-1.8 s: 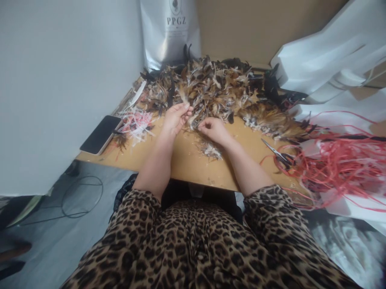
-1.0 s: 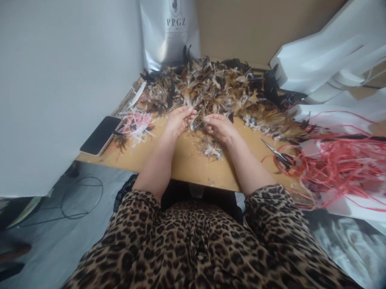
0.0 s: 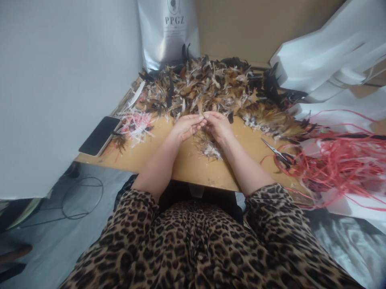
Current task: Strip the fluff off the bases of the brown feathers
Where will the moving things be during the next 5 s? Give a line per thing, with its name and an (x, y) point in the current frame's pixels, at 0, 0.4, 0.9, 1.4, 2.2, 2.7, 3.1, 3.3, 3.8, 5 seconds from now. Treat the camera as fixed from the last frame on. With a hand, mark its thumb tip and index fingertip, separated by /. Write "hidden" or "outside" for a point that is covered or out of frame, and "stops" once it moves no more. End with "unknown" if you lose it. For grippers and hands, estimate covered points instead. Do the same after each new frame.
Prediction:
bunch of brown feathers: (200, 107) (198, 106) (195, 104) (197, 104) (202, 108) (203, 108) (207, 107) (207, 107) (207, 108) (183, 99)
left hand: (203, 118)/(204, 118) (201, 116)/(201, 116) (199, 112)/(198, 113) (201, 113)/(200, 114) (205, 117)/(205, 118) (204, 118)/(205, 118) (206, 119)/(205, 121) (206, 121)/(206, 122) (206, 119)/(205, 120) (189, 105)/(188, 106)
right hand: (203, 114)/(204, 114) (203, 116)/(198, 112) (193, 125)/(196, 107) (202, 115)/(199, 111) (206, 114)/(206, 115) (205, 114)/(206, 115) (206, 113)/(206, 115) (204, 115)/(208, 118) (205, 113)/(207, 116) (195, 118)/(194, 120)

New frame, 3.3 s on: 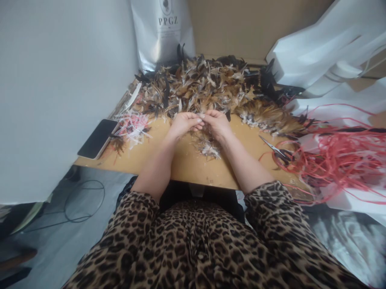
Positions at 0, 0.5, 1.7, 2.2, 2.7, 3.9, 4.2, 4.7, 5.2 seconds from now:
bunch of brown feathers: (203, 107) (202, 107) (178, 99) (183, 101) (176, 98) (182, 99) (190, 103) (191, 106) (194, 107)
light brown feather: hidden hidden (192, 110) (204, 103) (208, 103) (208, 98) (199, 105) (200, 107) (197, 107)
left hand: (202, 120)/(202, 121) (202, 119)/(201, 120) (185, 105)/(184, 106) (189, 110)/(188, 111) (182, 108)/(182, 107) (188, 109)/(185, 110) (194, 112)/(190, 113) (195, 116)/(194, 117) (196, 118)/(195, 118)
right hand: (200, 115)/(204, 117) (200, 113)/(203, 116) (191, 118)/(191, 120) (198, 110)/(204, 111) (202, 110)/(208, 109) (206, 105)/(208, 102) (194, 108)/(198, 111) (195, 110)/(200, 111) (193, 112)/(199, 115)

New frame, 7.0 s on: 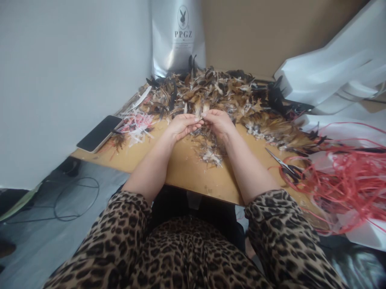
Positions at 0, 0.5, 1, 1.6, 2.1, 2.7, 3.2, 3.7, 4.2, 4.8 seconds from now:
bunch of brown feathers: (198, 108) (201, 108) (203, 108) (204, 108) (197, 105) (198, 107) (183, 98) (183, 98) (188, 99) (193, 102)
light brown feather: hidden hidden hidden hidden hidden hidden hidden (198, 121) (204, 103) (198, 108)
left hand: (200, 120)/(201, 120) (201, 121)/(201, 121) (202, 121)/(202, 121) (203, 123)/(203, 123) (199, 116)/(199, 117) (200, 117)/(199, 117) (188, 106)/(189, 106) (188, 106)/(188, 106) (193, 109)/(193, 110) (197, 111)/(198, 111)
right hand: (200, 114)/(204, 116) (198, 114)/(203, 118) (198, 114)/(206, 118) (199, 115)/(206, 119) (199, 113)/(202, 115) (199, 120)/(199, 118) (204, 123)/(202, 124) (198, 124)/(198, 126) (203, 110)/(204, 112) (197, 115)/(198, 118)

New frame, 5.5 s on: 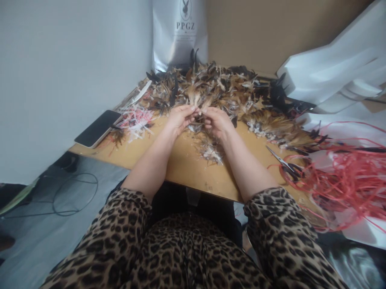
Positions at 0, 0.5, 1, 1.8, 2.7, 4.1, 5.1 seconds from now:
bunch of brown feathers: (194, 98) (200, 105) (201, 102) (189, 92) (184, 94) (198, 101) (201, 102)
brown feather with pale fluff: hidden hidden hidden (196, 115) (199, 113) (205, 103) (204, 104)
left hand: (198, 108)/(197, 109) (200, 115)/(201, 114) (203, 111)/(200, 114) (193, 103)/(190, 105) (189, 103)/(188, 103) (200, 111)/(200, 111) (204, 112)/(202, 115)
right hand: (199, 110)/(205, 113) (202, 109)/(206, 112) (203, 105)/(206, 110) (195, 117)/(196, 119) (198, 117)/(202, 117) (204, 102)/(205, 108) (200, 105)/(206, 112)

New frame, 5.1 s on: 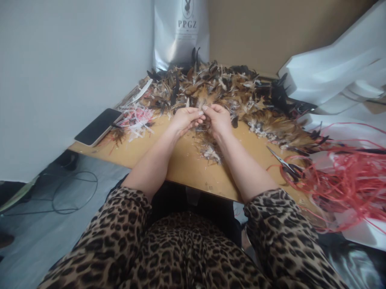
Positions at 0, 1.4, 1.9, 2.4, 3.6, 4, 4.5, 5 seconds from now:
bunch of brown feathers: (203, 101) (202, 103) (202, 103) (202, 103) (189, 94) (195, 95) (196, 99) (195, 99)
slender brown feather: hidden hidden hidden hidden (203, 116) (208, 113) (209, 110) (207, 106)
left hand: (205, 112)/(204, 114) (200, 112)/(201, 112) (202, 112)/(201, 115) (205, 113)/(203, 115) (195, 103)/(193, 106) (197, 106)/(196, 108) (197, 110)/(197, 110) (195, 110)/(196, 108)
right hand: (201, 104)/(207, 111) (203, 109)/(208, 112) (202, 109)/(207, 111) (201, 106)/(208, 111) (205, 121)/(203, 122) (213, 116)/(212, 118) (216, 112)/(212, 111) (219, 105)/(214, 105)

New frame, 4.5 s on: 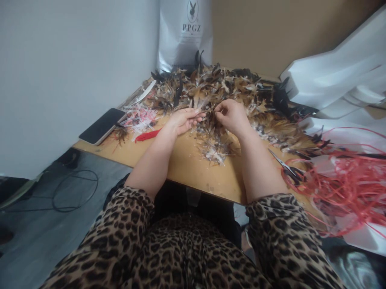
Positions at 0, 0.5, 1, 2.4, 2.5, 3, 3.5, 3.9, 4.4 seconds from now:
bunch of brown feathers: (200, 101) (199, 101) (199, 101) (205, 100) (205, 100) (205, 101) (208, 101) (201, 96) (197, 96)
slender brown feather: (212, 112) (210, 108) (210, 109) (209, 103) hidden hidden hidden hidden hidden
left hand: (200, 111)/(200, 112) (198, 111)/(200, 110) (198, 112)/(200, 111) (206, 111)/(206, 113) (207, 112)/(207, 114) (208, 113)/(207, 116) (209, 114)/(209, 117) (204, 106)/(202, 110) (200, 105)/(199, 108)
right hand: (219, 114)/(215, 113) (222, 108)/(217, 108) (222, 108)/(217, 108) (207, 105)/(211, 113) (207, 105)/(211, 113) (207, 105)/(210, 112) (206, 106)/(210, 111) (212, 109)/(213, 112) (212, 126)/(212, 127)

